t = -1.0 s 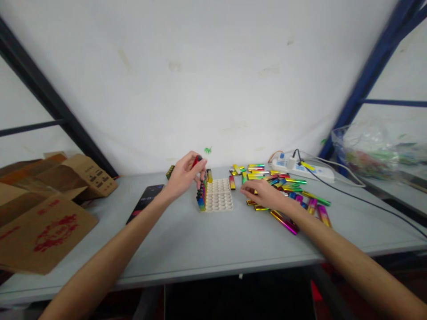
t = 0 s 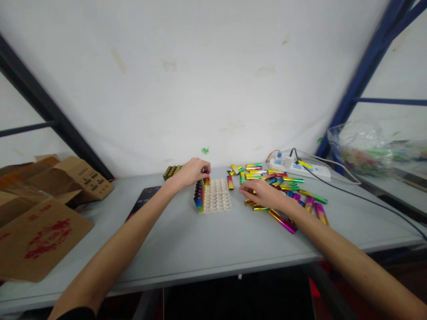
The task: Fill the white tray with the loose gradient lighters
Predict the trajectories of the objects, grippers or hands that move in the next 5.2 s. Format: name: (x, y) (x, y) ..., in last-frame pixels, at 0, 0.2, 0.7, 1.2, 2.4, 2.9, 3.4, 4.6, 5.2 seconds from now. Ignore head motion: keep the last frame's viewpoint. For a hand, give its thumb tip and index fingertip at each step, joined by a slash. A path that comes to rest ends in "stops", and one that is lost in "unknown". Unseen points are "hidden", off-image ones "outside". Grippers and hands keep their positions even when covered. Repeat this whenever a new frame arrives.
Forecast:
red-gold gradient lighter: (230, 182) (230, 182) (230, 182) (231, 183) (228, 188) (214, 191) (210, 198) (199, 174) (207, 181)
left hand: (209, 176)/(209, 176) (210, 177)/(210, 177) (209, 176)/(210, 175) (210, 171)/(210, 174) (228, 188)/(228, 180) (213, 179)/(219, 194) (216, 186)/(212, 205) (201, 164)/(206, 166) (210, 178)/(211, 179)
right hand: (241, 192)/(242, 196) (241, 192)/(242, 196) (242, 192)/(241, 192) (238, 189)/(228, 185) (237, 198)/(234, 189) (239, 188)/(238, 191) stops

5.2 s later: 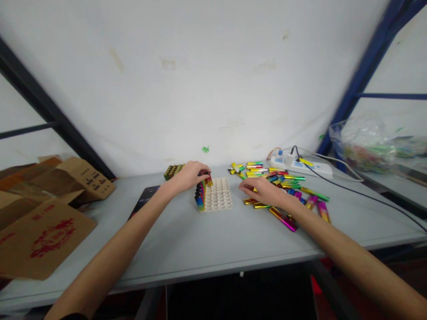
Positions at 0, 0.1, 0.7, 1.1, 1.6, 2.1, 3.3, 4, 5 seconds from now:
green-gold gradient lighter: (242, 176) (242, 176) (242, 176) (244, 176) (241, 177) (226, 204) (217, 201) (208, 178) (208, 183)
left hand: (210, 176)/(212, 178) (209, 177)/(211, 179) (211, 171)/(211, 174) (225, 192)/(227, 196) (235, 198)/(234, 190) (234, 193)/(234, 202) (222, 188)/(221, 206) (211, 173)/(211, 170) (211, 175)/(211, 177)
right hand: (242, 189)/(239, 192) (242, 189)/(240, 192) (251, 181)/(248, 179) (246, 181)/(249, 179) (248, 180)/(249, 177) (236, 198)/(231, 190) (244, 181)/(246, 187) (245, 182)/(245, 187) (248, 181)/(247, 183)

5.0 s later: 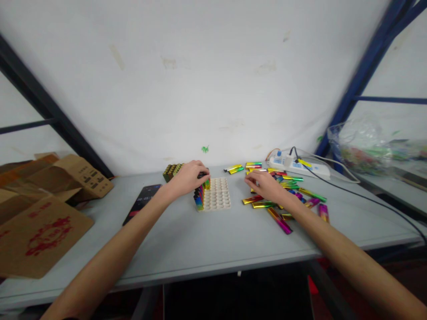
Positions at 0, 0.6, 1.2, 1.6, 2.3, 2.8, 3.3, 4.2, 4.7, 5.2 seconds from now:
green-gold gradient lighter: hidden hidden (258, 176) (240, 185) (228, 203) (219, 198) (218, 198) (202, 180) (207, 187) (207, 187)
left hand: (210, 175)/(210, 177) (226, 201)/(224, 209) (231, 207)/(227, 216) (229, 196)/(229, 184) (233, 195)/(235, 204) (229, 189)/(221, 207) (229, 195)/(218, 208) (205, 170)/(208, 168) (209, 184)/(211, 182) (207, 182)/(210, 181)
right hand: (247, 181)/(246, 183) (258, 180)/(255, 177) (258, 179)/(255, 176) (243, 187)/(243, 180) (238, 194)/(234, 183) (244, 183)/(241, 184) (243, 185)/(241, 187) stops

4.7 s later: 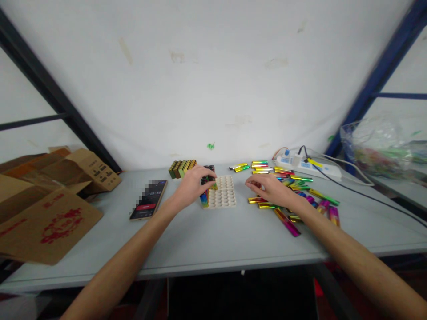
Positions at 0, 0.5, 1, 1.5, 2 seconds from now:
right hand: (248, 186)/(246, 188) (250, 185)/(248, 187) (258, 178)/(256, 180) stops

